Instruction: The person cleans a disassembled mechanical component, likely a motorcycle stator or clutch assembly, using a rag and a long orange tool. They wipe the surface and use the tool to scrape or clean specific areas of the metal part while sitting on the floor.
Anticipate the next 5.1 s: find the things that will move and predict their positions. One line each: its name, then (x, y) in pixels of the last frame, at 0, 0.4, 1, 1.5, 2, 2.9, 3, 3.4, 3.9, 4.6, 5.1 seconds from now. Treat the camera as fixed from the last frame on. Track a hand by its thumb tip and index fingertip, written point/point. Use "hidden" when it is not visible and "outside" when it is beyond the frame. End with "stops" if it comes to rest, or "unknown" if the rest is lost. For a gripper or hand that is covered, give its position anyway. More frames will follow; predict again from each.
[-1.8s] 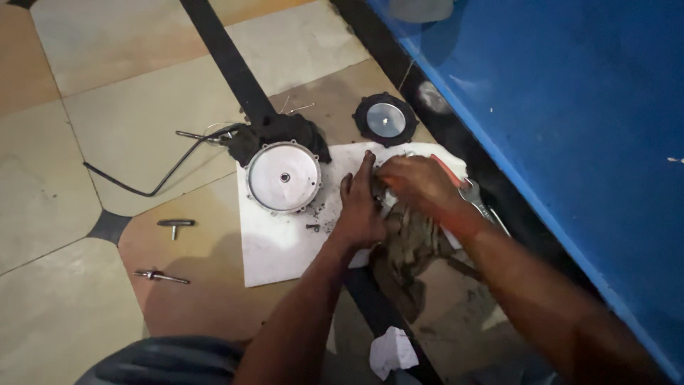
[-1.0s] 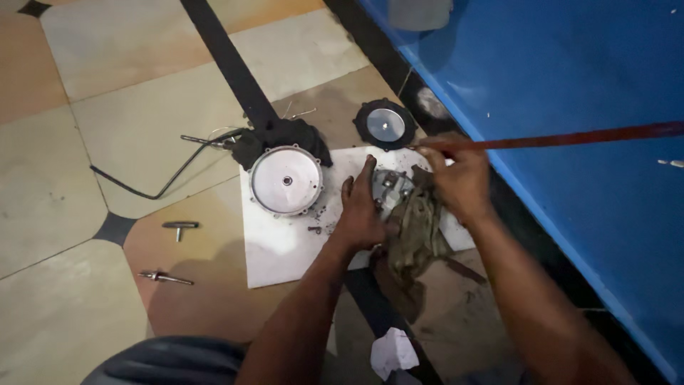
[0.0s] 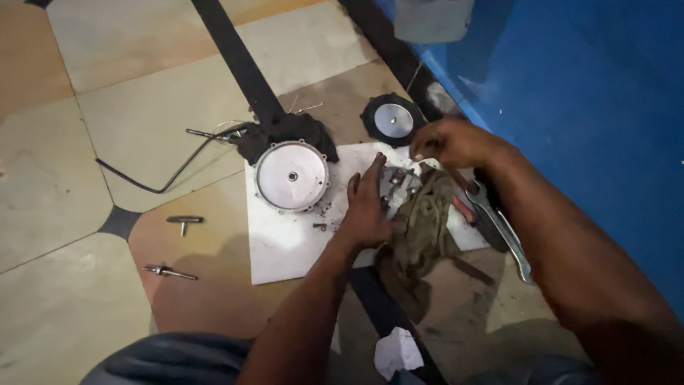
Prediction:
orange hacksaw blade: (465, 184) (461, 187) (524, 168) (531, 129) (418, 173) (429, 135) (447, 133) (412, 130) (432, 163) (460, 169) (474, 79)
dirty olive rag: (418, 240) (418, 240) (425, 234) (435, 242) (423, 248) (425, 243) (423, 244) (422, 245) (422, 244) (424, 242) (422, 234)
round metal housing with valve fittings: (398, 189) (400, 188) (398, 190) (409, 190) (397, 179) (404, 182) (405, 183) (408, 185) (414, 184) (411, 185) (409, 189)
left hand: (404, 220)/(381, 158) (402, 220)/(381, 155) (405, 208)/(378, 168) (415, 196)/(397, 158) (408, 180)/(386, 159) (409, 183)/(401, 159) (410, 184)/(404, 161) (417, 192)/(409, 170) (413, 203)/(412, 173) (413, 204)/(409, 174) (422, 199)/(416, 176)
right hand: (419, 160)/(411, 158) (416, 163)/(408, 161) (441, 212)/(437, 215) (458, 194)/(463, 186) (413, 186)/(418, 175) (437, 204)/(430, 196) (434, 202)/(429, 197) (427, 214)/(425, 196) (437, 193)/(433, 189) (447, 181)/(444, 174) (459, 150)/(457, 153)

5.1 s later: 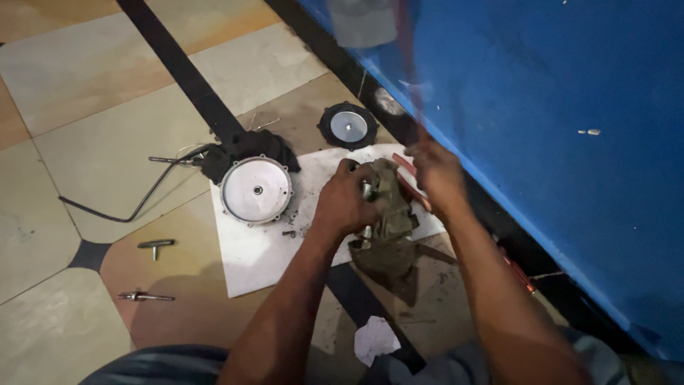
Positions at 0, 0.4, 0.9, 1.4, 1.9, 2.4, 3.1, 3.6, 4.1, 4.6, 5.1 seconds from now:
orange hacksaw blade: (414, 86) (512, 234) (440, 274) (426, 264) (415, 262) (411, 287) (412, 287) (463, 259) (448, 281) (510, 247) (499, 249)
dirty olive rag: (387, 233) (387, 233) (379, 243) (375, 253) (373, 253) (371, 237) (370, 243) (373, 237) (375, 252) (386, 259) (386, 259)
round metal housing with valve fittings: (369, 192) (367, 193) (368, 190) (374, 188) (371, 189) (358, 191) (365, 194) (367, 191) (378, 193) (378, 198) (385, 201)
left hand: (382, 200)/(374, 179) (381, 199)/(369, 182) (377, 194)/(363, 170) (392, 197)/(379, 177) (379, 193)/(371, 181) (363, 186)/(356, 175) (364, 190)/(357, 176) (360, 182)/(359, 172) (366, 179)/(363, 169) (363, 176)/(361, 163) (373, 182)/(373, 167)
right hand: (410, 151)/(410, 154) (429, 185)/(426, 174) (393, 207)/(396, 195) (393, 199)/(394, 184) (390, 193)/(390, 177) (382, 209)/(387, 200) (381, 212)/(384, 198) (395, 208)/(397, 204) (388, 202)/(385, 193) (421, 206)/(418, 197) (405, 198)/(397, 188)

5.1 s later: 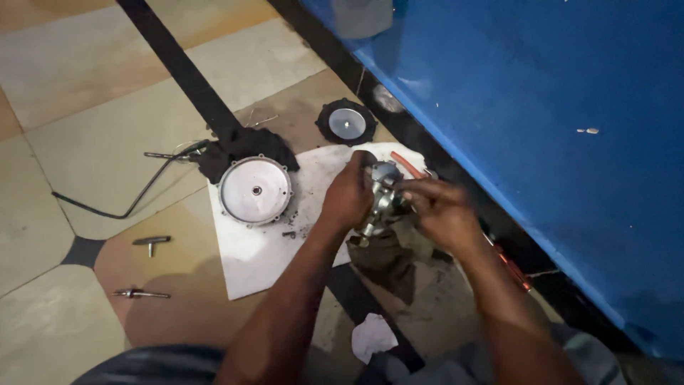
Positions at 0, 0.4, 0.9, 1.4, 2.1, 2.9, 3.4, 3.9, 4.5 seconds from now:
orange hacksaw blade: (497, 244) (489, 234) (485, 259) (490, 254) (482, 231) (502, 238) (495, 226) (495, 176) (471, 172)
round metal housing with valve fittings: (383, 195) (387, 192) (393, 193) (385, 191) (372, 192) (372, 193) (364, 199) (367, 203) (375, 208)
left hand: (371, 175)/(371, 160) (373, 172)/(374, 159) (378, 176)/(377, 157) (368, 167)/(367, 155) (372, 169)/(349, 157) (369, 170)/(344, 159) (350, 175)/(341, 161) (350, 182)/(348, 168) (358, 189)/(362, 170)
right hand: (403, 192)/(396, 181) (414, 192)/(405, 184) (418, 212)/(412, 200) (413, 206)/(406, 197) (402, 188)/(406, 181) (404, 210)/(407, 208) (408, 202)/(407, 196) (409, 190)/(401, 185) (410, 194)/(403, 191)

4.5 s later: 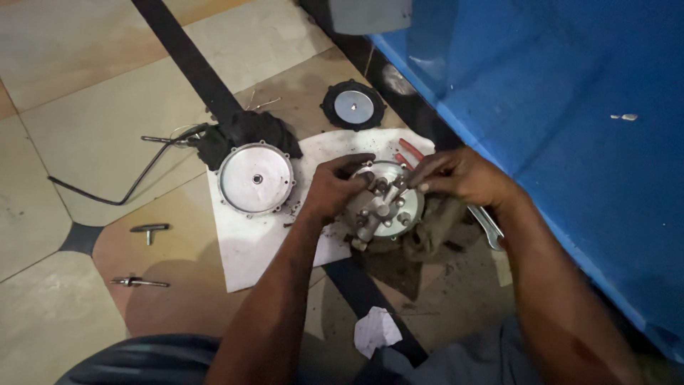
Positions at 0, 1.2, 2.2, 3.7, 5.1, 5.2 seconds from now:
orange hacksaw blade: (486, 163) (525, 189) (490, 187) (514, 198) (495, 197) (490, 199)
round metal housing with valve fittings: (384, 199) (370, 196) (364, 192) (365, 193) (361, 184) (361, 185)
left hand: (367, 179)/(371, 159) (352, 170)/(351, 157) (338, 167)/(339, 156) (339, 170)/(338, 161) (334, 161)/(331, 157) (335, 161)/(330, 158)
right hand: (421, 185)/(413, 182) (413, 206)/(405, 200) (404, 182)/(410, 175) (399, 183)/(409, 183) (400, 198)/(400, 201) (400, 195)/(403, 196)

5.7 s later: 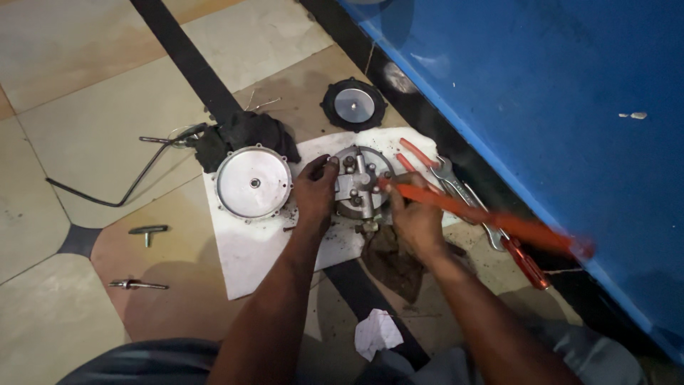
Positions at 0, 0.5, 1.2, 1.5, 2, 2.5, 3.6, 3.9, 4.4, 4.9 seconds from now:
orange hacksaw blade: (484, 217) (497, 209) (526, 155) (365, 120) stops
dirty olive rag: (394, 263) (394, 263) (394, 263) (414, 250) (391, 242) (395, 246) (378, 254) (386, 255) (377, 266) (386, 263)
left hand: (334, 160)/(330, 157) (335, 163)/(330, 159) (336, 162)/(331, 159) (336, 162)/(330, 158) (345, 168)/(330, 159) (350, 164)/(335, 156) (342, 162)/(330, 157) (336, 162)/(328, 155) (337, 164)/(326, 160) (344, 166)/(333, 161)
right hand: (388, 187)/(393, 189) (394, 187)/(400, 190) (423, 183)/(426, 182) (445, 233)/(448, 214) (392, 194)/(391, 172) (370, 176)/(383, 163) (368, 211)/(365, 187) (405, 186)/(399, 175) (386, 247)/(381, 238) (413, 209)/(425, 198)

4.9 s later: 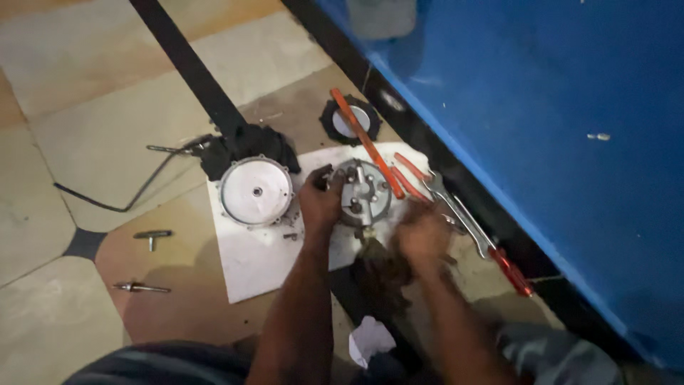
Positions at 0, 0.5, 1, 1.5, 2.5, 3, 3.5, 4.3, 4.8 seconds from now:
dirty olive rag: (385, 267) (378, 267) (380, 261) (394, 259) (434, 207) (421, 207) (426, 203) (420, 216) (438, 212)
round metal housing with valve fittings: (360, 192) (358, 191) (361, 191) (358, 193) (338, 188) (379, 186) (371, 169) (379, 176) (357, 165)
left hand: (343, 174)/(332, 168) (338, 173)/(327, 166) (343, 171)/(331, 164) (344, 177)/(331, 167) (317, 183)/(322, 181) (366, 196)/(361, 184) (353, 187)/(350, 174) (355, 197)/(359, 172) (328, 188)/(338, 162)
right hand: (409, 216)/(420, 206) (383, 224)/(387, 220) (386, 228)/(387, 226) (381, 166)/(378, 158) (460, 204)/(450, 202) (436, 193)/(433, 186) (425, 189)/(423, 187) (447, 183)/(432, 189) (455, 186)/(438, 179)

